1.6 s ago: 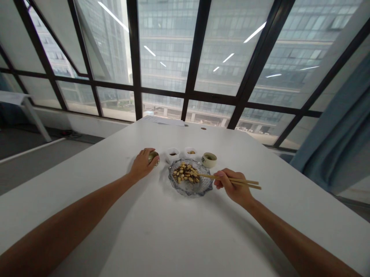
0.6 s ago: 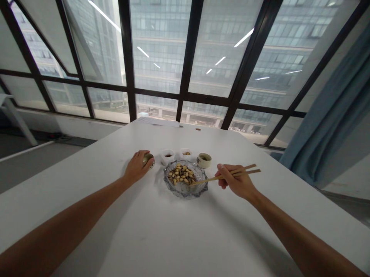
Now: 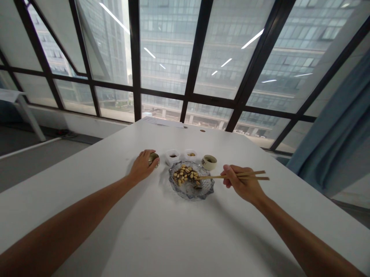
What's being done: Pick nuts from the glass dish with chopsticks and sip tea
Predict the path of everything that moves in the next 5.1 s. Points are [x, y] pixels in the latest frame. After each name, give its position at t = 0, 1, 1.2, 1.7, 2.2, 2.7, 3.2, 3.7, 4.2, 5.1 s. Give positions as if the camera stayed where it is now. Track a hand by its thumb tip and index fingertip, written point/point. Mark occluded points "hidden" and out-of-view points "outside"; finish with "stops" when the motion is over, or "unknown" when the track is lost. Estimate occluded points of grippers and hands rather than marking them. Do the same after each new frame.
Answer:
pair of wooden chopsticks: [232, 176] [238, 169] [239, 181] [237, 186] [236, 184] [188, 158] [216, 176] [228, 174] [231, 182] [231, 191]
left hand: [157, 159]/[156, 153] [160, 162]/[152, 151] [160, 162]/[152, 152] [161, 165]/[155, 152] [162, 168]/[158, 152] [165, 171]/[161, 154] [164, 168]/[159, 154] [162, 164]/[156, 153] [160, 162]/[154, 154] [159, 161]/[153, 152]
right hand: [223, 166]/[221, 179] [236, 156]/[229, 168] [236, 170]/[226, 177] [232, 181]/[223, 184] [231, 178]/[221, 183] [182, 151]/[182, 162] [211, 164]/[209, 177] [229, 163]/[222, 174] [240, 175]/[227, 181] [232, 183]/[221, 186]

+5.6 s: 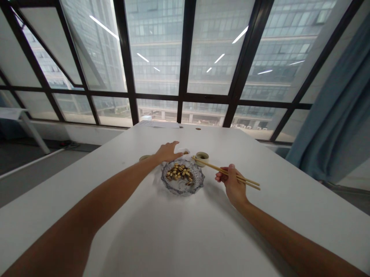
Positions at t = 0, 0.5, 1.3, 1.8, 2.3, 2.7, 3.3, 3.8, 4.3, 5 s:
pair of wooden chopsticks: [224, 172] [226, 167] [221, 167] [215, 169] [220, 167] [220, 173] [221, 176] [223, 177] [223, 180] [202, 153]
left hand: [182, 156]/[178, 144] [184, 156]/[187, 137] [186, 156]/[183, 143] [159, 158]/[157, 153] [152, 161]/[147, 154] [153, 165]/[146, 154] [151, 162]/[143, 153] [162, 160]/[158, 149] [168, 158]/[172, 145] [171, 157]/[170, 143]
right hand: [231, 164]/[221, 170] [229, 161]/[221, 165] [209, 158]/[214, 172] [205, 163]/[212, 173] [216, 157]/[215, 169] [225, 164]/[219, 173] [226, 166]/[218, 174] [222, 169]/[216, 176] [218, 178]/[213, 180] [199, 147]/[196, 155]

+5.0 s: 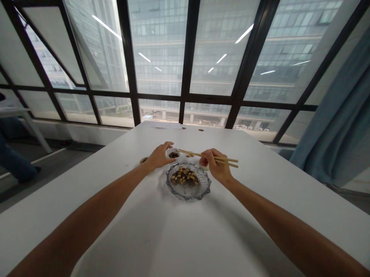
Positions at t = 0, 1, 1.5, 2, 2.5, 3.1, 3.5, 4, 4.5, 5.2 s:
pair of wooden chopsticks: [208, 157] [213, 173] [209, 173] [208, 171] [222, 170] [223, 179] [231, 174] [229, 157] [216, 156] [222, 172]
left hand: [175, 160]/[174, 145] [160, 166]/[157, 156] [157, 164]/[152, 156] [157, 164]/[150, 155] [157, 165]/[149, 154] [159, 167]/[152, 154] [158, 164]/[150, 153] [191, 157]/[186, 146] [191, 159]/[191, 143] [174, 163]/[173, 157]
right hand: [205, 151]/[201, 158] [203, 168]/[203, 176] [199, 167]/[202, 178] [195, 165]/[201, 177] [225, 159]/[219, 170] [226, 169]/[217, 177] [232, 163]/[221, 171] [237, 145]/[229, 155] [217, 149]/[213, 157] [214, 163]/[214, 175]

